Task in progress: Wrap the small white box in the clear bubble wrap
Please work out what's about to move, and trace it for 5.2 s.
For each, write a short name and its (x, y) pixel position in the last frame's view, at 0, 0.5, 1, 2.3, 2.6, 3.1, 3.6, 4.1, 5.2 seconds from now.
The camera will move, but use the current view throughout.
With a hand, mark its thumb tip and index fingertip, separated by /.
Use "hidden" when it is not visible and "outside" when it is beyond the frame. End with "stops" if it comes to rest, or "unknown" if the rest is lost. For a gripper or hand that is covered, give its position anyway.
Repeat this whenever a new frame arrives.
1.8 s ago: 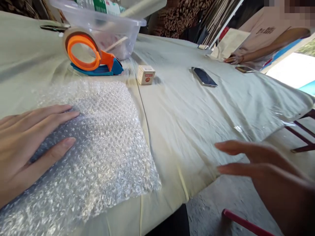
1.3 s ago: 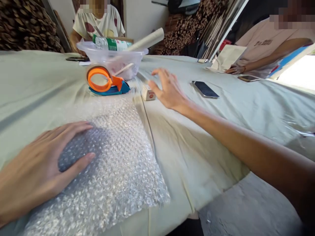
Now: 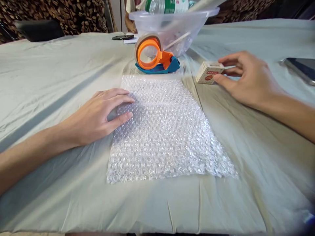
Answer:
small white box: (209, 73) (212, 69) (214, 68) (161, 94) stops
clear bubble wrap sheet: (160, 128) (160, 128) (160, 128) (160, 128) (160, 128) (160, 128) (160, 128) (167, 124) (165, 127)
left hand: (131, 114)/(134, 103) (133, 121)/(137, 100) (132, 116)/(139, 106) (131, 115)/(135, 91) (135, 120)/(134, 96) (134, 118)/(133, 96) (131, 104)/(135, 94) (133, 103)/(133, 89) (160, 81)/(160, 63)
right hand: (210, 78)/(213, 62) (208, 81)/(216, 60) (211, 78)/(219, 59) (180, 88)/(178, 67) (173, 93)/(167, 63) (172, 91)/(168, 70) (181, 97)/(183, 86) (188, 84)/(188, 74) (170, 104)/(164, 100)

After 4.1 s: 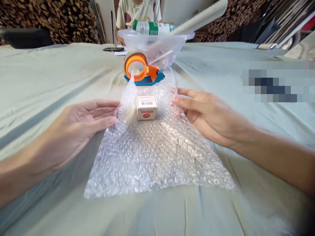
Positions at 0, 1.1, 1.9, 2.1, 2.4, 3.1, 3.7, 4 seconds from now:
clear bubble wrap sheet: (153, 139) (148, 143) (159, 143) (159, 140) (159, 137) (165, 140) (164, 144) (161, 145)
left hand: (119, 119)/(120, 105) (142, 102)/(143, 84) (139, 105)/(136, 83) (142, 101)/(137, 109) (144, 104)/(142, 109) (153, 105)/(152, 100) (146, 103)/(153, 101) (133, 112)/(156, 109)
right hand: (169, 102)/(169, 93) (154, 120)/(148, 117) (164, 114)/(147, 115) (166, 115)/(148, 114) (167, 117)/(148, 114) (165, 115)/(149, 113) (159, 117)/(147, 97) (160, 122)/(145, 99)

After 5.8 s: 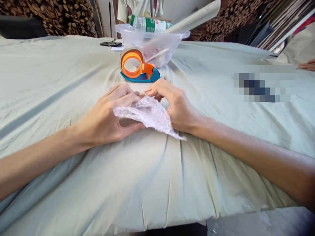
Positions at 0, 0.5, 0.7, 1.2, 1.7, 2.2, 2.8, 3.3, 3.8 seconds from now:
clear bubble wrap sheet: (149, 115) (146, 87) (144, 83) (143, 86) (136, 91) (136, 100) (141, 107) stops
left hand: (146, 116)/(144, 109) (158, 99)/(124, 103) (162, 96)/(136, 97) (159, 95)/(139, 88) (145, 91)/(136, 84) (134, 93)/(134, 102) (137, 92)/(139, 99) (147, 114)/(139, 108) (148, 107)/(144, 88)
right hand: (140, 110)/(148, 104) (139, 115)/(142, 104) (140, 117)/(143, 105) (140, 118)/(148, 104) (145, 116)/(138, 101) (148, 116)/(132, 98) (143, 120)/(137, 102) (144, 117)/(135, 94) (139, 122)/(141, 99)

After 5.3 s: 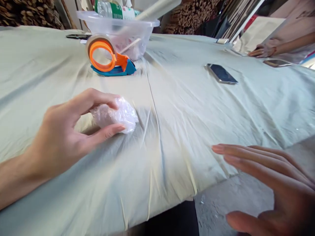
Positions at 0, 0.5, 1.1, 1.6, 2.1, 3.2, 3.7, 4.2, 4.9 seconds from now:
strip of clear tape: hidden hidden (114, 81) (103, 84) (106, 81) (98, 86) (95, 83) (104, 85) (107, 85)
left hand: (123, 126)/(117, 109) (126, 128)/(119, 108) (122, 118)/(118, 106) (122, 115)/(119, 105) (120, 114)/(107, 89) (121, 107)/(122, 85) (121, 112)/(117, 75) (121, 113)/(111, 73) (117, 114)/(110, 121)

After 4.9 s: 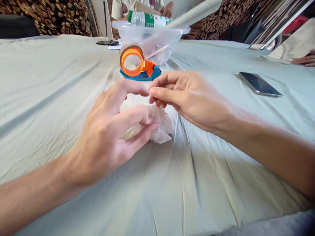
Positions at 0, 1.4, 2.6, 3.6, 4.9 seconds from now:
clear bubble wrap sheet: (155, 123) (151, 124) (151, 121) (149, 107) (146, 105)
strip of clear tape: (149, 94) (153, 108) (156, 118) (155, 102) (152, 102)
left hand: (154, 123)/(146, 129) (160, 124)/(153, 107) (161, 129)/(146, 99) (133, 107)/(142, 92) (136, 119)/(141, 90)
right hand: (145, 91)/(149, 95) (147, 104)/(149, 105) (148, 141)/(139, 110) (159, 105)/(153, 87) (150, 122)/(145, 88)

